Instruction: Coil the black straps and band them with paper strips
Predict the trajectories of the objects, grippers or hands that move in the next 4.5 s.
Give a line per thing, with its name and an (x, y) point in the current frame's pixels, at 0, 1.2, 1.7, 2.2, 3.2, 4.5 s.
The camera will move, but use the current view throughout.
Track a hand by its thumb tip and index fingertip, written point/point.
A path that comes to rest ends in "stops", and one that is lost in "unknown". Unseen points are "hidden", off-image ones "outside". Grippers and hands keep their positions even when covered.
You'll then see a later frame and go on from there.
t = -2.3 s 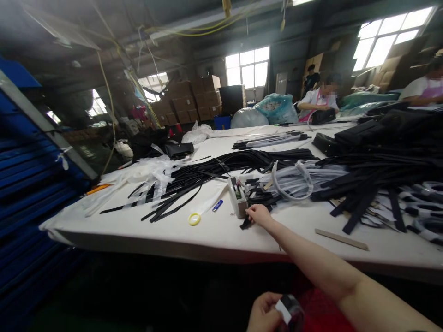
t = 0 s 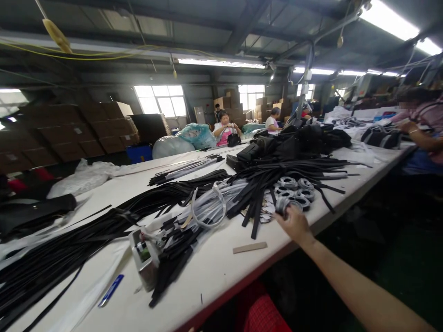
coiled black strap in clear sleeve: (282, 207) (291, 211) stops
black strap in clear sleeve: (208, 221) outside outside (277, 331) outside (256, 304)
right hand: (274, 212)/(281, 216) (224, 318)/(223, 323) unknown

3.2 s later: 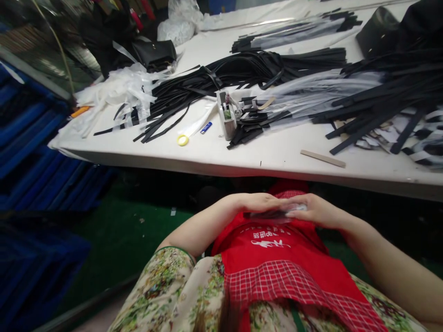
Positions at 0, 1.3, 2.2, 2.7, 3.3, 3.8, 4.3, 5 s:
black strap in clear sleeve: (280, 212) (313, 187) (305, 189) (317, 207) (277, 189) (296, 192) (286, 174) (282, 167)
left hand: (286, 205)/(280, 219) (295, 212)/(282, 220) (297, 182)/(296, 185) (310, 200)/(300, 221) (267, 152)/(277, 160) (283, 173)/(292, 199) (290, 176)/(285, 178) (283, 162)/(283, 167)
right hand: (287, 215)/(282, 212) (318, 184)/(318, 188) (297, 213)/(294, 221) (303, 224)/(295, 214) (278, 232)/(265, 230) (299, 200)/(289, 185) (309, 210)/(297, 217) (285, 214)/(279, 219)

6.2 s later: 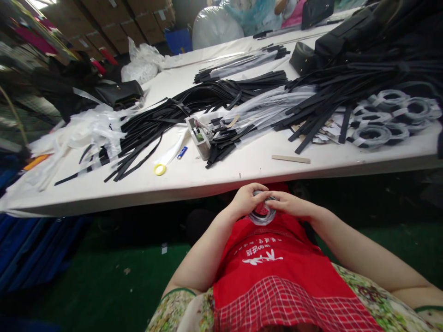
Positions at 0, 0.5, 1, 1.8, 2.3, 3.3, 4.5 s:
black strap in clear sleeve: (262, 211) (273, 213) (270, 231) (269, 229) (270, 229) (271, 230) (267, 229)
white paper strip: hidden hidden hidden hidden hidden (285, 150) (270, 199)
left hand: (270, 193)/(267, 192) (265, 196)/(267, 200) (267, 214)/(272, 220) (267, 211)/(270, 218) (268, 210)/(270, 218) (270, 212)/(272, 219) (260, 206)/(273, 217)
right hand: (265, 204)/(260, 205) (275, 212)/(271, 211) (273, 225)/(273, 230) (291, 157)/(291, 159) (291, 155)/(293, 159) (291, 156)/(291, 156) (281, 196)/(288, 201)

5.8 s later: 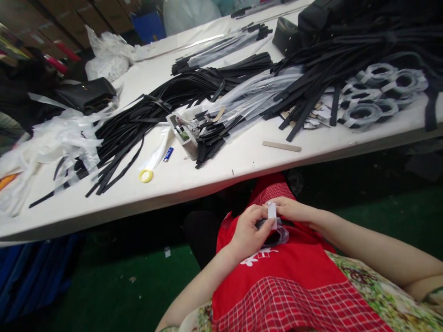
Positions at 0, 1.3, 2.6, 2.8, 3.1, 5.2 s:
black strap in clear sleeve: (274, 231) (271, 227) (242, 205) (240, 204) (224, 198) (361, 76)
white paper strip: (272, 215) (260, 224) (229, 213) (228, 211) (212, 204) hidden
left hand: (273, 221)/(271, 226) (265, 229)/(267, 223) (232, 218)/(228, 210) (231, 214)/(228, 206) (216, 208)/(212, 200) unknown
right hand: (264, 208)/(269, 215) (277, 228)/(255, 223) (180, 144)/(188, 147) (186, 150)/(192, 152) (192, 157)/(199, 159) (351, 85)/(361, 83)

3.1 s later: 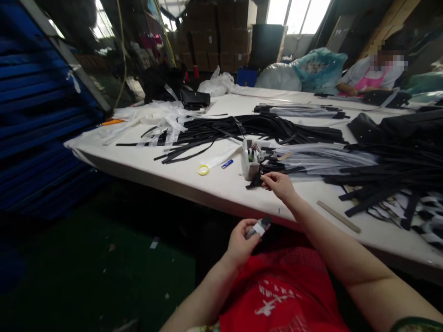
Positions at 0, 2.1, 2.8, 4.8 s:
black strap in clear sleeve: (258, 229) outside outside outside
right hand: (260, 179)/(263, 183) outside (306, 182)/(304, 178) (344, 191)/(340, 195)

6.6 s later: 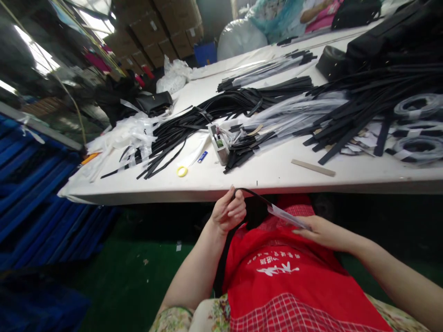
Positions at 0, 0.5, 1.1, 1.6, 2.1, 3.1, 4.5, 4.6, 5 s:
black strap in clear sleeve: (278, 212) (307, 213) (295, 211) (300, 206) (279, 205) (299, 194) (270, 174) (275, 182) (265, 202)
left hand: (235, 186)/(240, 198) (296, 234)/(292, 237) (293, 201)/(292, 219) (299, 215)/(296, 221) (271, 180)/(284, 185) (293, 195)/(283, 204) (272, 174)/(268, 176) (280, 189)/(272, 189) (263, 178)/(270, 203)
right hand: (294, 232)/(287, 231) (312, 212)/(321, 224) (295, 225)/(288, 214) (310, 203)/(312, 210) (279, 238)/(277, 244) (312, 201)/(314, 204) (291, 189)/(291, 197) (293, 182)/(296, 191) (284, 196)/(278, 198)

